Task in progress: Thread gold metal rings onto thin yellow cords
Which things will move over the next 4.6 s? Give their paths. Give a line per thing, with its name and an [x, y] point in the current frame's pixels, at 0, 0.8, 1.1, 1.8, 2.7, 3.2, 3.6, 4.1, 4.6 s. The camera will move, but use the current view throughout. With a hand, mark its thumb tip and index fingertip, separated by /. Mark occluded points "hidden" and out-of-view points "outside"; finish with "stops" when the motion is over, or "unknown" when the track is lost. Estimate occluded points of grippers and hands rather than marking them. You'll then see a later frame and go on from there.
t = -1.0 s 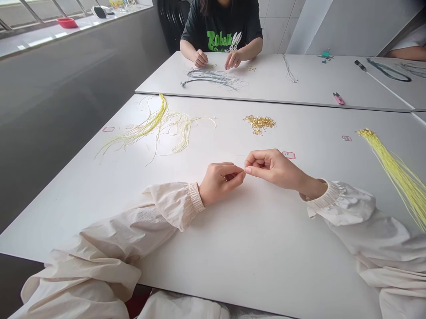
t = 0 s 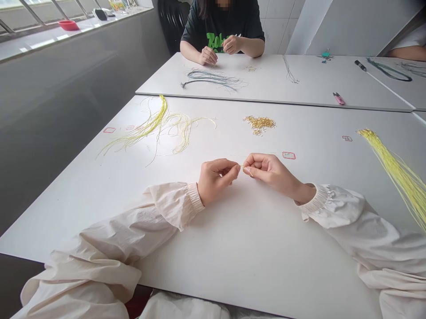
left hand: [240, 168]/[240, 175] [245, 176]/[243, 184] [245, 177]/[244, 184] [243, 170]/[240, 178] [239, 164]/[238, 171] [244, 172]/[242, 180] [243, 173]/[242, 180] [241, 165]/[241, 172] [246, 175]/[244, 182]

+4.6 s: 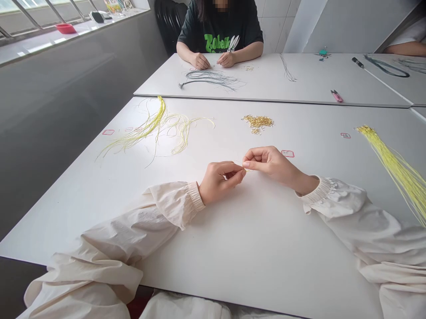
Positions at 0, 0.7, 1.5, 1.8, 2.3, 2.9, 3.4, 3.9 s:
thin yellow cord: [244, 167] [222, 139] [211, 132] [215, 136] [238, 204] [243, 205] [241, 209] [243, 219]
small gold metal ring: [244, 167] hidden hidden hidden [245, 162] [246, 161] stops
left hand: [246, 173]/[245, 180] [210, 128]/[211, 133] [194, 108]/[194, 113] [209, 114]/[212, 122] [243, 166]/[245, 171] [245, 154]/[249, 166] [247, 160]/[246, 167] [248, 159]/[248, 168]
right hand: [243, 165]/[245, 170] [247, 174]/[254, 179] [254, 196]/[253, 200] [259, 200]/[252, 200] [250, 164]/[247, 166] [250, 163]/[250, 168] [249, 164]/[249, 164] [256, 159]/[259, 166]

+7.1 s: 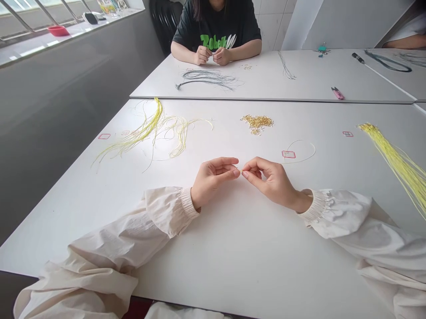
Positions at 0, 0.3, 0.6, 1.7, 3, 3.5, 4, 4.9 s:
left hand: [241, 173]/[239, 162] [243, 176]/[241, 163] [243, 174]/[240, 166] [241, 173]/[243, 174] [243, 176]/[243, 179] [244, 175]/[241, 187] [243, 175]/[241, 187] [243, 176]/[240, 177]

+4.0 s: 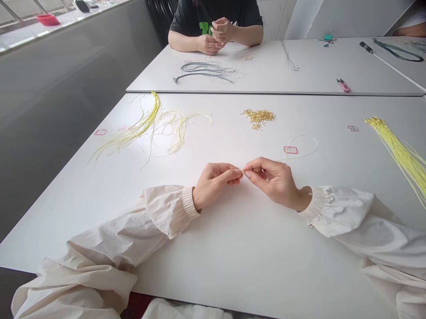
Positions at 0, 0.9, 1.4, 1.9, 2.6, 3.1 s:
left hand: [242, 171]/[240, 183] [242, 172]/[240, 173] [241, 167]/[239, 173] [238, 168]/[236, 166] stops

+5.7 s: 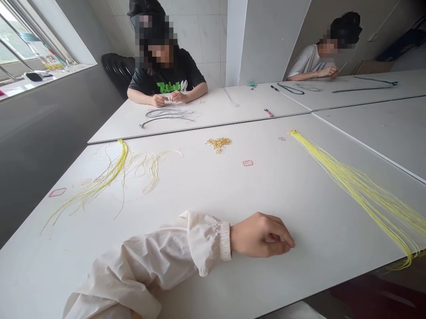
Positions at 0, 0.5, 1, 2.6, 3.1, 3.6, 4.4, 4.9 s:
thin yellow cord: hidden hidden hidden [193, 167] [199, 162] [210, 153] [175, 170] [212, 184]
left hand: [290, 252]/[296, 255] [223, 202]/[226, 202] [210, 193]/[213, 192] [198, 176]/[195, 166] [182, 166]/[180, 160] [190, 165]/[193, 156] [109, 183]/[109, 189] [213, 191]/[216, 185]

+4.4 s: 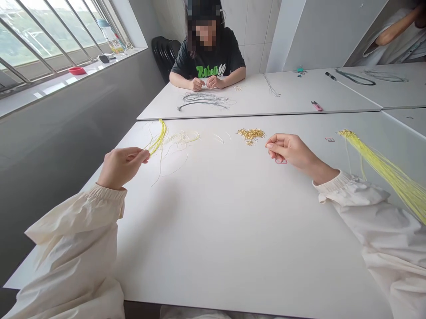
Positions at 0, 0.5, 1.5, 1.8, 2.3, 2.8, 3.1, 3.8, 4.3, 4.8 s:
thin yellow cord: [206, 151] [240, 172] [246, 162] [232, 151] [204, 155] [246, 162] [244, 162] stops
small gold metal ring: hidden hidden hidden hidden hidden hidden hidden hidden [258, 136] [244, 161]
left hand: [151, 152]/[150, 157] [242, 178]/[245, 173] [233, 168]/[233, 171] [195, 153]/[197, 155] [148, 134]/[144, 138] [250, 168]/[254, 170] [247, 164]/[245, 170] [246, 162]/[246, 168] stops
right hand: [264, 146]/[268, 149] [243, 172]/[243, 175] [263, 151]/[264, 155] [275, 142]/[277, 146] [260, 152]/[261, 155] [250, 165]/[248, 170] [258, 147]/[257, 149] [260, 138]/[259, 140] [261, 137]/[260, 140] [249, 163]/[248, 167]

